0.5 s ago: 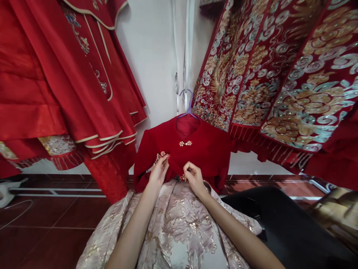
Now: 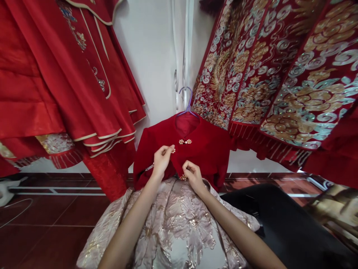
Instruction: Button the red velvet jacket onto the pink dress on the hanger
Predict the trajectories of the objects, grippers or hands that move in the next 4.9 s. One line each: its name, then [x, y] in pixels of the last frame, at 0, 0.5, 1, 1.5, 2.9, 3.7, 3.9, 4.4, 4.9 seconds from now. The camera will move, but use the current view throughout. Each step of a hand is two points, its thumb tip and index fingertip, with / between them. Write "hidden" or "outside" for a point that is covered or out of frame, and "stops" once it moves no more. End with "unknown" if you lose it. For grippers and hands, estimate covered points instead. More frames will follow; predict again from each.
red velvet jacket: [182, 152] [184, 156] [185, 152] [197, 152] [145, 165] stops
pink floral brocade dress: [179, 226] [179, 226] [179, 226] [179, 226] [183, 208] [183, 208] [184, 208] [185, 209] [186, 209]
purple wire hanger: [187, 111] [187, 111] [187, 111] [187, 111] [189, 117] stops
left hand: [173, 146]/[174, 149] [188, 144]/[188, 143] [184, 142]/[186, 137] [172, 139]/[166, 126] [152, 131]/[155, 133] [149, 154]/[150, 150] [168, 159]/[169, 156] [156, 134]/[163, 141] [160, 138]/[165, 142]
right hand: [184, 172]/[186, 173] [184, 173]/[186, 175] [183, 145]/[183, 134] [190, 150]/[203, 135] [227, 140]/[227, 143] [237, 152]/[236, 151] [239, 152]/[231, 148] [240, 153]/[242, 147] [233, 137]/[236, 128]

